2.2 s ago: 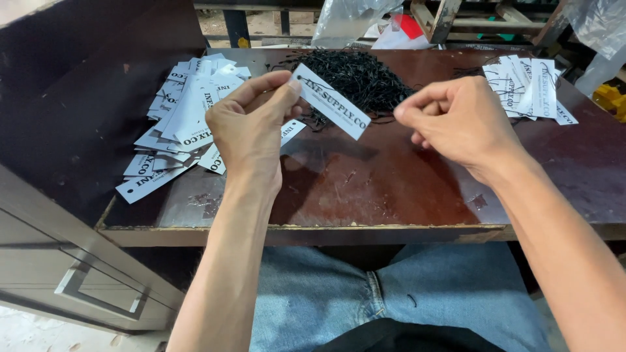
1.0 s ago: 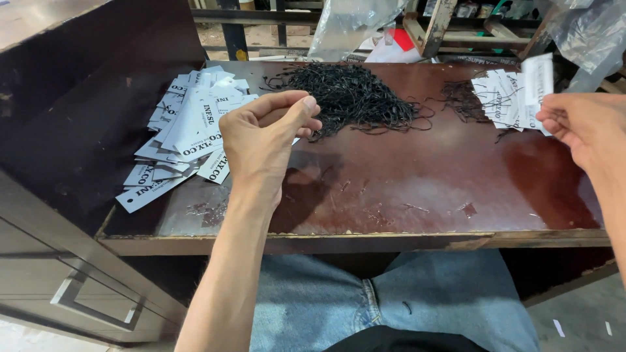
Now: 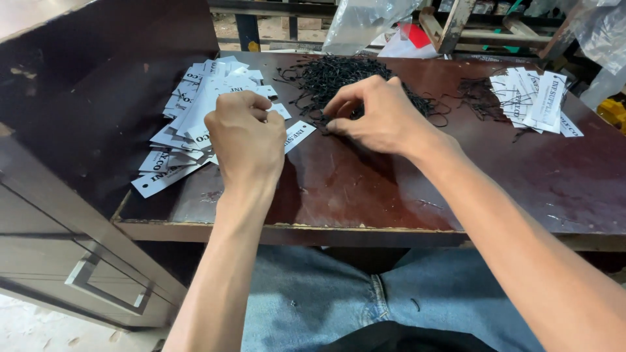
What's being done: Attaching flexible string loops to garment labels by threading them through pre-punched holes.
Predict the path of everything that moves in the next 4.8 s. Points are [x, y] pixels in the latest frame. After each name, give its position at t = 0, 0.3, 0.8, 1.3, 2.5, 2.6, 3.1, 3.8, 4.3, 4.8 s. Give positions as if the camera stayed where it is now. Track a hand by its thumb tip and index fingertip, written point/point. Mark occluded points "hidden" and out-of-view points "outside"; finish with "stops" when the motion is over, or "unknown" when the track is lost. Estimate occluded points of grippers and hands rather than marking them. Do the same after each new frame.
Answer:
black string loop: hidden [334, 130] [357, 110] [308, 109] [235, 101] [240, 104] [218, 100] [328, 107] [405, 100] [363, 123]
left hand: [264, 118]/[269, 108] [288, 112]/[294, 98] [356, 125]/[370, 107] [297, 110]/[306, 101] [222, 87]/[217, 82] [226, 90]/[222, 87] [197, 84]/[194, 81] [326, 102]/[331, 111] [273, 125]/[261, 95] [285, 126]/[269, 105]
right hand: [328, 125]/[319, 117] [338, 119]/[334, 120] [355, 108]/[356, 111] [364, 114]/[364, 98] [307, 120]/[306, 112] [315, 123]/[314, 115] [353, 103]/[363, 104] [321, 88]/[320, 98] [395, 61]/[394, 62] [361, 105]/[363, 105]

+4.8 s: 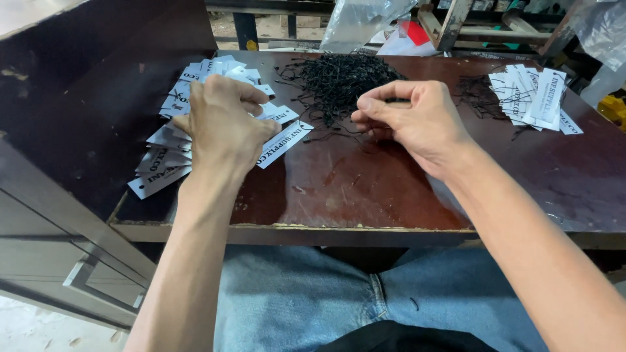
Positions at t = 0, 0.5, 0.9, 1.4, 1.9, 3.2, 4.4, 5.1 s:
white garment label: hidden [337, 108] [346, 112] [339, 124] [349, 148] [300, 116] [466, 70] [536, 98]
black string loop: [360, 122] [358, 119] [364, 120] [360, 123] [370, 127] [284, 98] hidden hidden
left hand: [282, 126]/[265, 105] [340, 121]/[324, 97] [341, 127]/[349, 103] [362, 134]/[364, 116] [356, 115]/[346, 110] [280, 101]/[274, 91] [317, 95]/[311, 93] [282, 118]/[297, 124]
right hand: [357, 104]/[359, 104] [356, 108]/[350, 109] [357, 106]/[348, 107] [348, 105]/[351, 114] [351, 100]/[347, 118] [399, 107]/[392, 108] [474, 110]/[474, 109] [420, 117]/[422, 116]

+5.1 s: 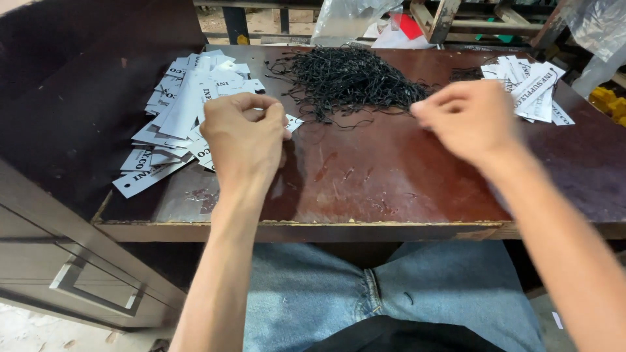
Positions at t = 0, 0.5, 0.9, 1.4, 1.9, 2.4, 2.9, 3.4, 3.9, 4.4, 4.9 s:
black string loop: [352, 124] [351, 123] [359, 102] [331, 112] [304, 118] [280, 93] [250, 93] [263, 110] [263, 123] [297, 109] [261, 110]
left hand: [273, 112]/[288, 117] [260, 111]/[266, 102] [363, 133]/[377, 117] [324, 110]/[337, 100] [285, 99]/[294, 95] [258, 78]/[266, 73] [230, 74]/[240, 82] [234, 102]/[242, 101] [238, 85]/[249, 89] [302, 73]/[306, 73] [264, 63]/[268, 80]
right hand: [414, 109]/[416, 109] [368, 110]/[365, 107] [359, 93]/[357, 97] [371, 103]/[364, 104] [320, 105]/[323, 100] [360, 77]/[358, 78] [289, 108]/[285, 94] [328, 83]/[328, 77] [393, 85]/[382, 70] [294, 123]/[285, 90] [321, 111]/[320, 106]

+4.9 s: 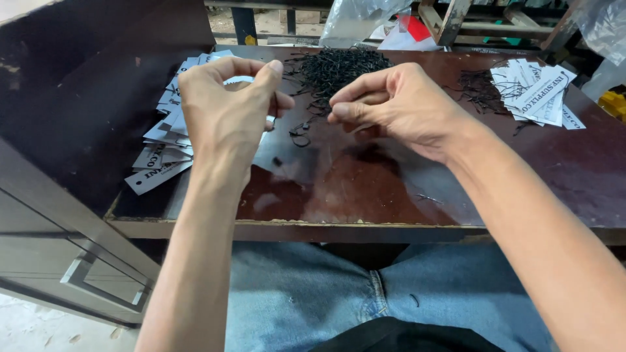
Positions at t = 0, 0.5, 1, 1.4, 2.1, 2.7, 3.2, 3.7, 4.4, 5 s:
black string loop: [275, 110] [260, 114] [352, 115] [354, 105] [365, 102] [383, 109] [379, 122] [368, 123] [360, 126] [341, 126]
left hand: [277, 64]/[281, 80] [258, 81]/[264, 78] [348, 94]/[361, 100] [350, 86]/[349, 84] [353, 126]/[345, 95] [313, 116]/[308, 97] [251, 131]/[243, 100] [258, 134]/[223, 72] [247, 128]/[236, 84] [310, 111]/[298, 71]
right hand: [332, 111]/[331, 107] [321, 114]/[322, 107] [338, 83]/[331, 94] [356, 89]/[346, 108] [370, 71]/[361, 79] [391, 57]/[387, 60] [362, 91]/[357, 96] [353, 99]/[349, 103] [347, 103]/[344, 107] [334, 112]/[332, 113]

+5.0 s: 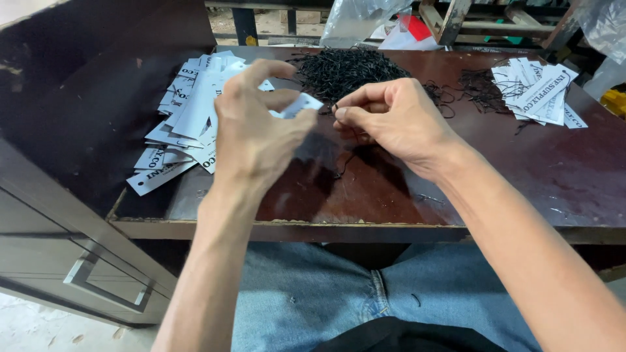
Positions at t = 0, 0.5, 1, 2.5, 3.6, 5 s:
white garment label: [293, 110] [328, 110] [324, 116] [308, 108] [390, 72] [545, 93]
black string loop: [340, 127] [351, 123] [349, 125] [291, 94] hidden hidden
left hand: [309, 112]/[297, 72] [342, 110]/[343, 111] [348, 115]/[349, 118] [279, 86]/[270, 93] [321, 92]/[312, 94] [299, 115]/[307, 119]
right hand: [333, 113]/[331, 114] [338, 111]/[331, 113] [337, 105]/[334, 115] [408, 109]/[402, 116] [411, 106]/[401, 98] [339, 121]/[338, 113]

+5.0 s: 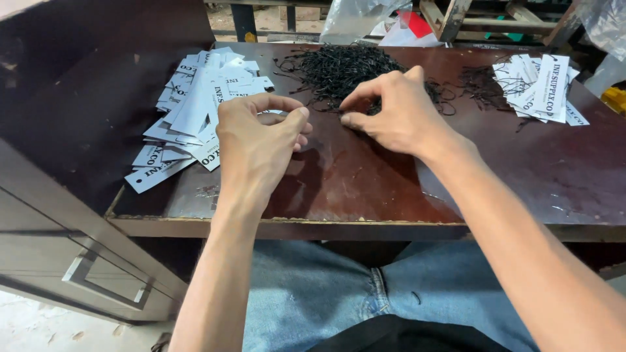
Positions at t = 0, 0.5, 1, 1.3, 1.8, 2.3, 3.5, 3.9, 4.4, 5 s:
white garment label: hidden [231, 140] [231, 140] [231, 140] [231, 140] [231, 140] [297, 125] [316, 127] [316, 126] [329, 142]
black string loop: [350, 129] [335, 112] [378, 126] [386, 119] [394, 80] [386, 114] [343, 120] [355, 121] [359, 128] [343, 107]
left hand: [301, 111]/[308, 116] [330, 86]/[352, 110] [377, 129]/[376, 125] [389, 155]/[396, 161] [386, 146]/[377, 150] [248, 135]/[239, 111] [314, 104]/[306, 92] [330, 106]/[327, 97] [327, 106]/[326, 97] [330, 114]/[328, 119]
right hand: [341, 118]/[340, 110] [326, 101]/[329, 111] [360, 90]/[352, 127] [374, 81]/[368, 85] [389, 40]/[382, 48] [366, 77]/[363, 84] [330, 112]/[328, 114] [335, 106]/[327, 106] [347, 114]/[330, 104] [339, 96]/[332, 108]

